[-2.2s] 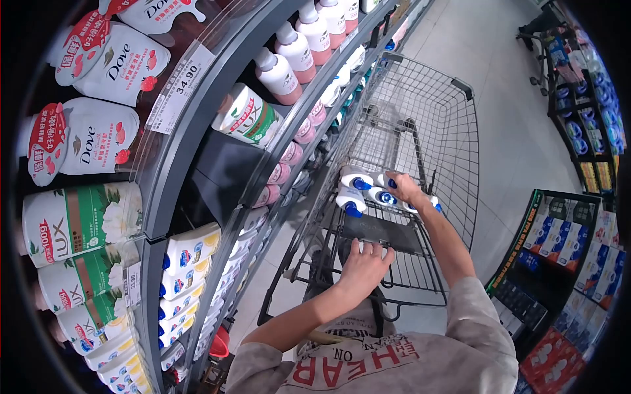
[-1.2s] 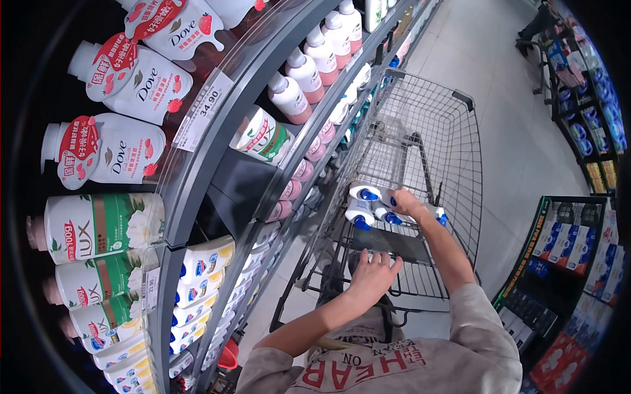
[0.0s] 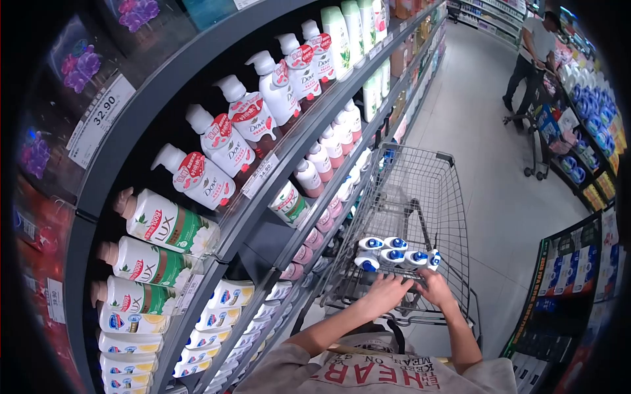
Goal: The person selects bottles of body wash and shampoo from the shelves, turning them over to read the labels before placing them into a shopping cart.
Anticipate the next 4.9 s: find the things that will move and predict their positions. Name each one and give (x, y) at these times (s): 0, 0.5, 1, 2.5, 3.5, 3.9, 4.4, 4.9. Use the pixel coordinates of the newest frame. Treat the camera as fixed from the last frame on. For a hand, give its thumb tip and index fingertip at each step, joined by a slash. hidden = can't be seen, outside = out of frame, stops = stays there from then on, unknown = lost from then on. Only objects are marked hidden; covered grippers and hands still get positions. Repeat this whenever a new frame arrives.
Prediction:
wire shopping cart: (404, 241) (411, 231) (427, 226) (446, 176) (450, 148) (454, 138) (458, 127) (457, 111)
left hand: (396, 297)/(408, 279) (405, 280)/(415, 267) (405, 267)/(412, 256) (466, 202)/(469, 190) (475, 169)/(479, 167) (482, 150)/(483, 150) (484, 136)/(486, 134) (482, 117)/(483, 117)
right hand: (417, 286)/(418, 274) (427, 272)/(427, 260) (458, 329)/(461, 324) (495, 236)/(496, 230) (497, 192)/(498, 189) (498, 171)/(499, 172) (503, 158)/(504, 157) (501, 136)/(502, 135)

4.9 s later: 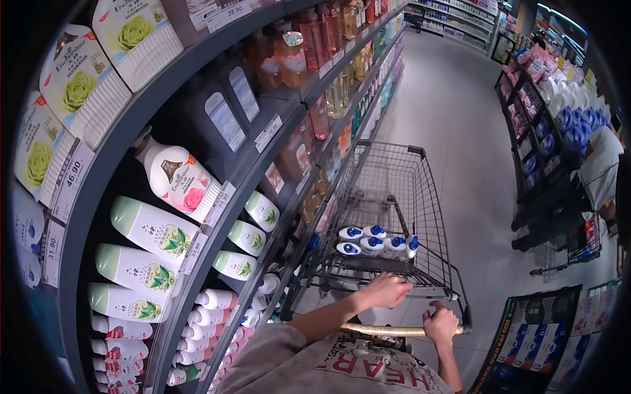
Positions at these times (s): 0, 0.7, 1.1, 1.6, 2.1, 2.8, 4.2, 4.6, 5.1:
wire shopping cart: (385, 231) (396, 194) (395, 177) (400, 172) stops
translucent beige pump bottle: (271, 178) (271, 178) (272, 174) (281, 168) (347, 153) (402, 139) (402, 198) (401, 192) (408, 173)
left hand: (403, 292)/(405, 290) (338, 170)/(328, 163) (299, 155)/(273, 149) (310, 158)/(289, 145) (367, 148)/(353, 125) (405, 125)/(397, 110) (385, 177)/(384, 173) (388, 177)/(386, 172) (308, 165)/(291, 158)
right hand: (428, 312)/(433, 306) (438, 244)/(440, 242) (440, 215)/(441, 215) (440, 203)/(442, 204) (425, 148)/(423, 129) (416, 131)/(414, 114) (412, 180)/(405, 169) (409, 179)/(407, 166) (404, 159)/(399, 150)

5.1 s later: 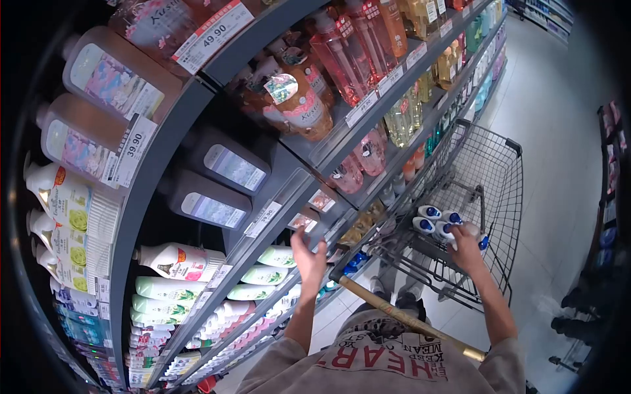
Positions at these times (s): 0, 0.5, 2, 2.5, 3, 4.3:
wire shopping cart: (456, 217) (459, 227) (485, 227) (458, 210) (450, 193) (439, 207)
translucent beige pump bottle: (303, 221) (302, 223) (438, 257) (460, 186) (434, 193) (432, 200)
left hand: (321, 240)/(304, 228) (301, 218)/(294, 214) (434, 278)/(442, 250) (374, 278)/(375, 269) (373, 273)/(376, 265) (347, 254)/(347, 244)
right hand: (450, 247)/(450, 232) (436, 272)/(436, 261) (437, 286)/(448, 246) (458, 199)/(470, 178) (431, 200)/(440, 185) (417, 221)/(416, 209)

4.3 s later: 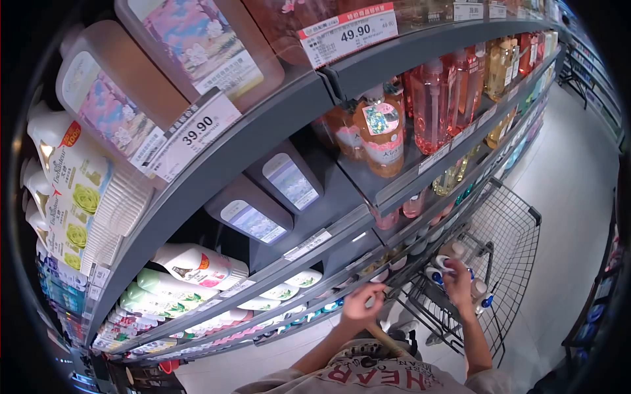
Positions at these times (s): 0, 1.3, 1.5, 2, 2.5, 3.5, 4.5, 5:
wire shopping cart: (468, 266) (467, 282) (469, 281) (475, 283) (475, 283) (478, 269) (479, 258) (477, 263)
purple pump bottle: (248, 214) (252, 208) (263, 210) (325, 269) (439, 341) (492, 256) (466, 262) (474, 258)
left hand: (380, 296)/(383, 287) (266, 219)/(223, 214) (283, 231)/(232, 220) (325, 276)/(264, 265) (428, 348)/(439, 316) (401, 323)/(405, 318) stops
right hand: (445, 274)/(447, 262) (411, 313)/(412, 302) (414, 314)/(413, 303) (419, 319)/(425, 300) (439, 376)/(461, 351) (494, 257)/(506, 247) (472, 265)/(473, 252) (479, 267)/(486, 251)

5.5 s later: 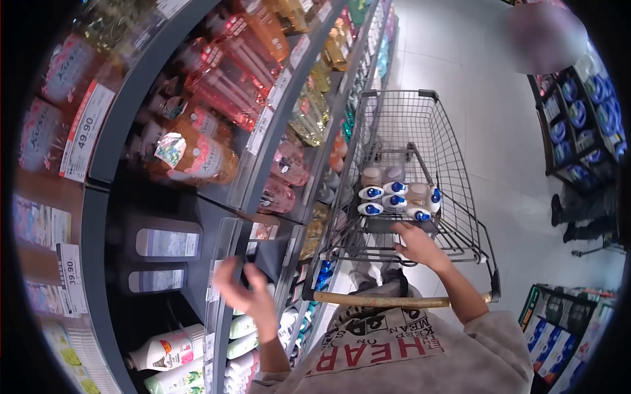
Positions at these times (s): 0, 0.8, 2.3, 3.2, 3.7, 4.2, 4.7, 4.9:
wire shopping cart: (402, 192) (422, 198) (405, 193) (402, 161) (404, 148) (405, 131) (393, 112) (390, 105)
purple pump bottle: (155, 279) (155, 277) (402, 247) (415, 169) (415, 166) (417, 153) (417, 136) (415, 129)
left hand: (249, 266)/(232, 261) (148, 231)/(115, 245) (402, 264)/(391, 245) (367, 273)/(367, 268) (373, 261)/(374, 256) (380, 231)/(383, 227) (385, 203)/(383, 202) (388, 189)/(386, 186)
right hand: (398, 244)/(394, 228) (401, 248)/(396, 237) (411, 269)/(406, 225) (418, 177)/(415, 156) (419, 177)/(416, 161) (422, 157)/(418, 148) (417, 130)/(418, 132) (418, 132)/(417, 117)

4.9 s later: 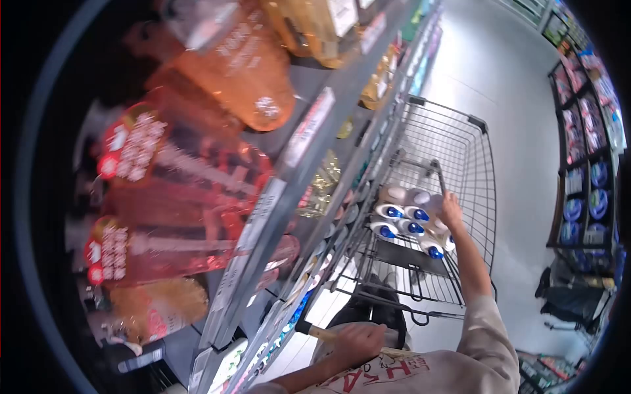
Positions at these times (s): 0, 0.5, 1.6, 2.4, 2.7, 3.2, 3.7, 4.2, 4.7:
wire shopping cart: (424, 209) (420, 210) (436, 212) (434, 207) (434, 207) (434, 207) (438, 204) (438, 196) (440, 202)
purple pump bottle: (438, 205) (447, 194) stops
amber Kustie body wash bottle: (156, 311) (156, 311) (150, 319) (398, 310) (437, 301) (469, 262) (481, 191) (461, 203) (464, 201)
left hand: (380, 333)/(379, 331) (391, 320)/(391, 314) (169, 309)/(133, 323) (409, 326)/(384, 293) (438, 313)/(423, 286) (430, 298)/(434, 274) (401, 307)/(404, 292) (401, 302)/(401, 291) (406, 302)/(409, 290)
right hand: (440, 212)/(445, 193) (407, 265)/(409, 246) (364, 293)/(360, 275) (419, 346)/(445, 312) (438, 325)/(460, 300) (484, 268)/(495, 256) (483, 196)/(490, 183) (465, 208)/(466, 196) (469, 208)/(472, 189)

